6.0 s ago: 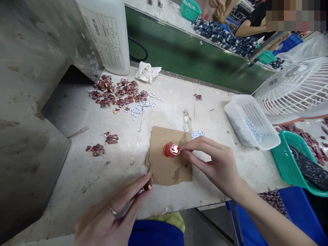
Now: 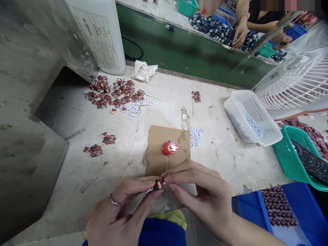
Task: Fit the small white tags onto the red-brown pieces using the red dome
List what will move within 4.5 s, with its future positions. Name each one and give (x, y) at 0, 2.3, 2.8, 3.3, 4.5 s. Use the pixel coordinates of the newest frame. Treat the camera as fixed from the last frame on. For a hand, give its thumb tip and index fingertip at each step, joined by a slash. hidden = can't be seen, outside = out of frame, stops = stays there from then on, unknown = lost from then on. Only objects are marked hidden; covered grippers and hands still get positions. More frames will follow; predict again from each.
red-brown piece: (158, 184) (197, 105) stops
red-brown piece: hidden hidden (135, 196) (138, 189) (150, 191)
small white tag: hidden (200, 148) (199, 147) (186, 152) (177, 161)
right hand: (171, 185)/(164, 185) (208, 154)/(203, 150) (202, 149)/(200, 148) (190, 153)/(187, 153) (184, 165)/(178, 165)

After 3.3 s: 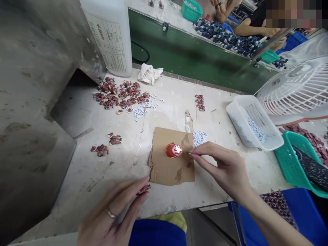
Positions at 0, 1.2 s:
red-brown piece: (144, 189) (156, 191)
small white tag: (190, 154) (183, 163)
left hand: (142, 194)/(146, 181) (150, 197)/(158, 186)
right hand: (195, 156)/(191, 156) (189, 167)/(184, 167)

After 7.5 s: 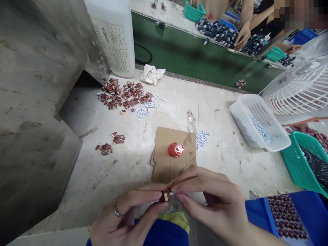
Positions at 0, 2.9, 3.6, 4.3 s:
red-brown piece: (165, 195) (206, 101) stops
red-brown piece: hidden (152, 195) (145, 190) (164, 191)
small white tag: hidden (193, 153) (184, 150) (173, 190)
left hand: (159, 204)/(159, 202) (154, 199)/(151, 197) (150, 191)/(155, 179) (158, 195)/(165, 189)
right hand: (178, 193)/(171, 197) (201, 155)/(195, 156) (191, 152)/(185, 153) (181, 197)/(174, 196)

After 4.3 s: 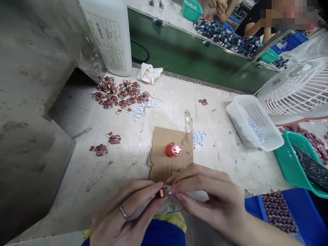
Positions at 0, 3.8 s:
red-brown piece: (161, 192) (206, 111)
left hand: (154, 197)/(162, 191) (142, 198)/(145, 187)
right hand: (177, 198)/(171, 198) (190, 152)/(183, 151)

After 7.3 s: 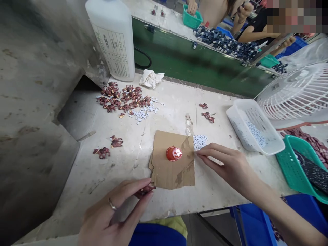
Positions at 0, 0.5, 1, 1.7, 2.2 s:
red-brown piece: (147, 189) (146, 188) (155, 186) (169, 188) (171, 190)
small white tag: (195, 152) (182, 153) (183, 154) (173, 187) hidden
left hand: (146, 193)/(145, 183) (146, 191)/(149, 182) (153, 190)/(156, 181) (160, 194)/(168, 188) (165, 196)/(172, 191)
right hand: (203, 157)/(196, 155) (189, 155)/(183, 155) (191, 157)/(185, 156) (180, 193)/(173, 189) (193, 208)/(173, 196)

